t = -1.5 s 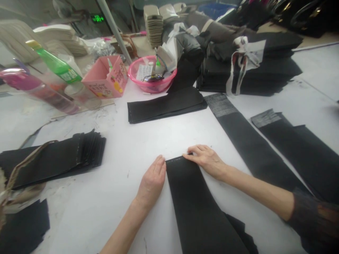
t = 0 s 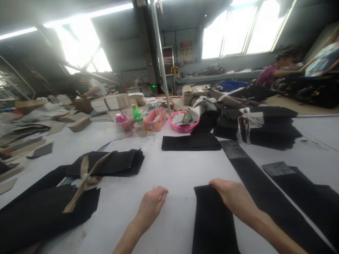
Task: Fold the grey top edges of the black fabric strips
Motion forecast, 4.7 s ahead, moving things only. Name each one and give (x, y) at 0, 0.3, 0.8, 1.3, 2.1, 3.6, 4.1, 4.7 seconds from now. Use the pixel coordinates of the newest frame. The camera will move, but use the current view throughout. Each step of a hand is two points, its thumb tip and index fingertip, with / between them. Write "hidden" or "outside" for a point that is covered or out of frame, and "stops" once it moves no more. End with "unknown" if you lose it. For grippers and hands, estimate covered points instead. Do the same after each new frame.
black fabric strip with folded edge: (215, 226) (210, 238) outside outside (223, 238) (223, 249) (207, 233) (209, 239)
left hand: (167, 194)/(170, 197) (186, 202)/(184, 191) (188, 202)/(181, 213) (186, 202)/(180, 214) (160, 209)/(164, 207) (185, 215)/(182, 228) (170, 201)/(172, 207) (163, 193)/(165, 190)
right hand: (215, 187)/(208, 190) (200, 196)/(195, 200) (205, 194)/(198, 198) (197, 193)/(192, 188) (212, 192)/(208, 189) (201, 206)/(191, 209) (210, 215)/(205, 201) (219, 230)/(215, 220)

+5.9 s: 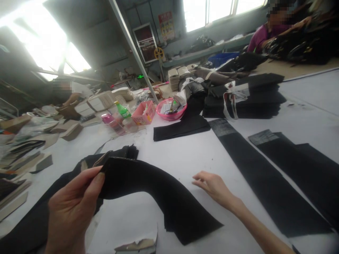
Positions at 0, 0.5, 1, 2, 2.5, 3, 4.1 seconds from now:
black fabric strip with folded edge: (159, 189) (140, 179) (164, 154) (178, 129) stops
straight black strip with grey edge: (253, 173) (253, 173) (253, 173) (253, 173) (253, 173) (248, 166) (246, 165)
right hand: (194, 181)/(193, 181) (176, 188)/(171, 180) (211, 146)/(208, 144) (211, 136)/(210, 133) (293, 169)/(289, 169) (250, 175)/(246, 169) (300, 209)/(298, 211)

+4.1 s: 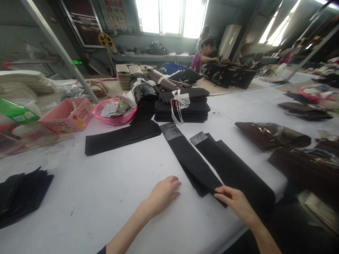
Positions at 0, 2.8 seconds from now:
straight black strip with grey edge: (191, 161) (153, 223)
left hand: (179, 193)/(182, 187) (126, 228)/(117, 208)
right hand: (216, 193)/(215, 194) outside

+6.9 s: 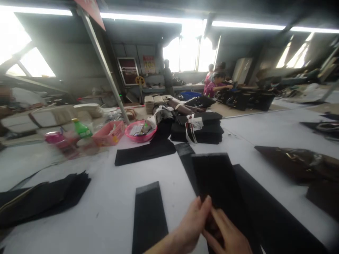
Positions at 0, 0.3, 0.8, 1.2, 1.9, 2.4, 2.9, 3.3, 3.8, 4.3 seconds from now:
flared black strip with grey edge: (220, 198) (196, 220) (139, 252) outside (148, 242) (147, 232) (147, 228) (147, 227) (148, 224) (148, 223)
left hand: (212, 199)/(220, 201) (179, 202)/(186, 192) (132, 203)/(137, 189) (135, 222)/(139, 208) (134, 207)/(130, 221) (135, 205)/(133, 217) stops
right hand: (205, 237)/(200, 213) (214, 233)/(217, 207) outside (158, 205)/(156, 211) (156, 190)/(158, 195) (157, 188)/(160, 194) stops

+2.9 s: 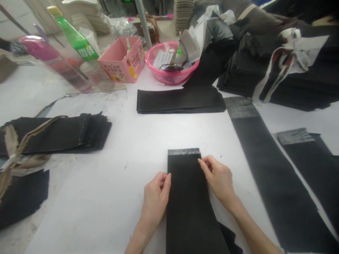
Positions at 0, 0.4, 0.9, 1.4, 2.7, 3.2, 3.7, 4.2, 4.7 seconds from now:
flared black strip with grey edge: (191, 212) (191, 211) (191, 206) (191, 205) (191, 206) (191, 206) (191, 206) (191, 208) (191, 214)

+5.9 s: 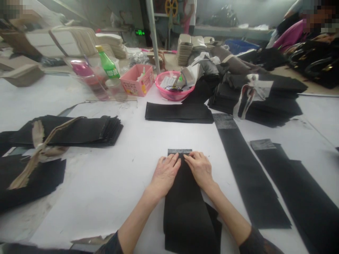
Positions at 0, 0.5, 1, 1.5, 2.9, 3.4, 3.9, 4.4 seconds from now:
left hand: (175, 168)/(182, 160) (177, 161)/(180, 160) (176, 155)/(178, 150) (177, 155)/(179, 153) (179, 157)/(182, 154) (179, 157)/(183, 152) (180, 158)/(185, 153) (181, 158)/(187, 152)
right hand: (188, 160)/(185, 157) (188, 154)/(187, 150) (185, 153)/(184, 148) (184, 154)/(185, 154) (186, 154)/(184, 152) (189, 155)/(185, 153) (191, 154)/(188, 152) (192, 155)/(188, 152)

